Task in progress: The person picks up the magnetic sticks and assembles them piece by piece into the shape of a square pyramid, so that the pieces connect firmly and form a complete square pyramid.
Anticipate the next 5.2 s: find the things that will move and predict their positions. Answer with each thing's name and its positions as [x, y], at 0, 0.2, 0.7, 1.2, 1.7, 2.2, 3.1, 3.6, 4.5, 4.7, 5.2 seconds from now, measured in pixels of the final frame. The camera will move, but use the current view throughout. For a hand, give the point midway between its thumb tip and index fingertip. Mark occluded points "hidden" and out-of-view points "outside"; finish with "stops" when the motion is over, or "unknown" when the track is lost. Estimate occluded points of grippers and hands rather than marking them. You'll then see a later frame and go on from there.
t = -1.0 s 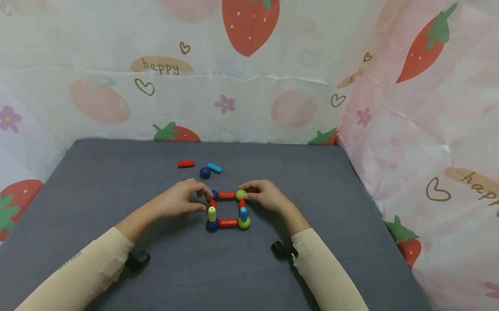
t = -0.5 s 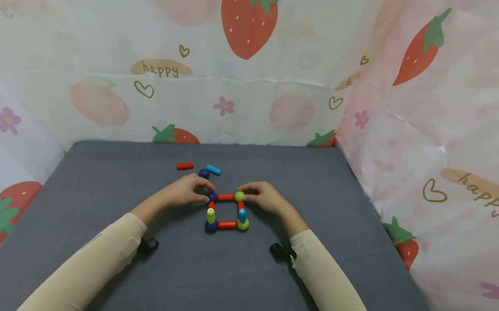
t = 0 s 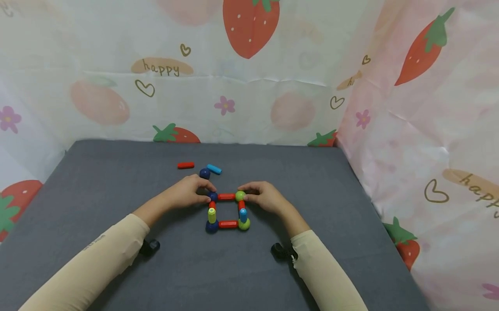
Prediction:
left hand: [214, 193] [214, 194] [213, 194] [213, 194] [210, 202] [211, 212] [209, 203] [194, 171] [190, 163] stops
right hand: [238, 191] [240, 192] [246, 214] [242, 216] [248, 201] [245, 192] stops

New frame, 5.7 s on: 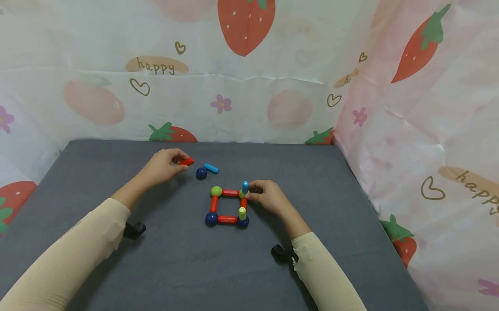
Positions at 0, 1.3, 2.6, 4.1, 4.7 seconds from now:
red magnetic stick: [186, 162] [208, 199] [212, 212] stops
left hand: [191, 163] [210, 198] [212, 209] [216, 190] [215, 191]
right hand: [242, 189] [242, 190] [241, 189] [242, 189] [245, 214]

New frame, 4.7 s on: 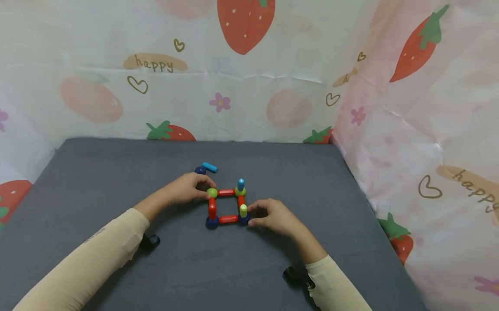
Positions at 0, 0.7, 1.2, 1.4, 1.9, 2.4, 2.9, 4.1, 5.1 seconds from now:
square frame of magnetic sticks and balls: [227, 206] [228, 205] [226, 205] [229, 205] [233, 206] [238, 207] stops
red magnetic stick: [212, 211] [217, 214] [227, 215] [234, 216] [246, 216] [253, 214] stops
left hand: [214, 190] [211, 193] [208, 201] [209, 205] [215, 212] [220, 214] [221, 214] [215, 167] [215, 167]
right hand: [245, 213] [244, 208] [244, 199] [245, 196] [247, 193] [249, 191] stops

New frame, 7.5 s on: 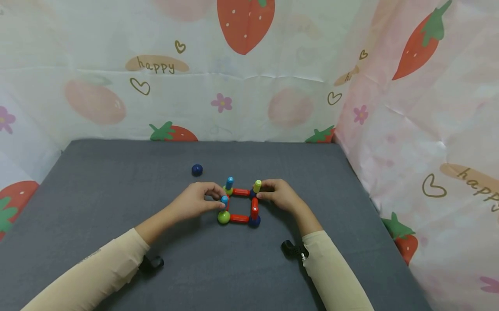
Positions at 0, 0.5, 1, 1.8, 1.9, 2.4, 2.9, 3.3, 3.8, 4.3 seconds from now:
square frame of magnetic sticks and balls: [240, 206] [236, 207] [230, 207] [228, 208] [228, 208] [228, 208] [228, 210] [224, 211] stops
red magnetic stick: [255, 212] [252, 212] [246, 212] [246, 213] [246, 213] [244, 213] [240, 209] [233, 208] stops
light blue magnetic stick: [225, 202] [221, 209] [215, 211] [215, 212] [214, 212] [214, 213] [216, 211] stops
left hand: [225, 200] [222, 206] [216, 208] stops
right hand: [252, 189] [247, 188] [240, 189] [245, 195] [245, 199] [240, 211] [234, 208] [228, 206] stops

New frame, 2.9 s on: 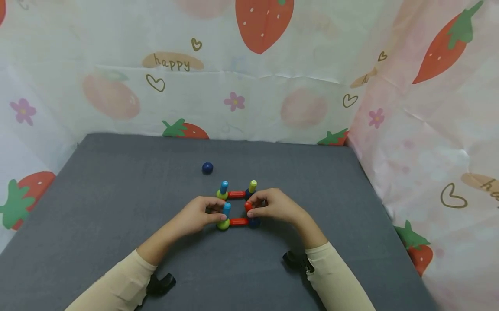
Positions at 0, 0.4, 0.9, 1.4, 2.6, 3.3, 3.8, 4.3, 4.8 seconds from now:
left hand: [227, 209] [226, 210] [227, 208] [226, 207] [224, 205] [214, 184] [221, 186] [223, 188] [226, 192]
right hand: [244, 207] [238, 206] [237, 205] [238, 205] [238, 203] [254, 185] [246, 184] [242, 187] [240, 190]

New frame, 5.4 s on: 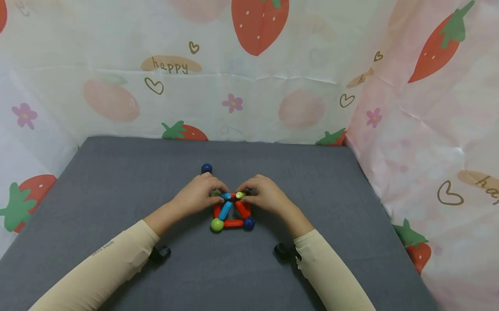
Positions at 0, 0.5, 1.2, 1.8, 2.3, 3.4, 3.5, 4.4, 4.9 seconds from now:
left hand: [226, 195] [227, 195] [226, 195] [226, 195] [227, 194] [220, 180] [219, 177] [208, 165] [210, 167]
right hand: [237, 193] [236, 195] [237, 194] [245, 198] [248, 213] stops

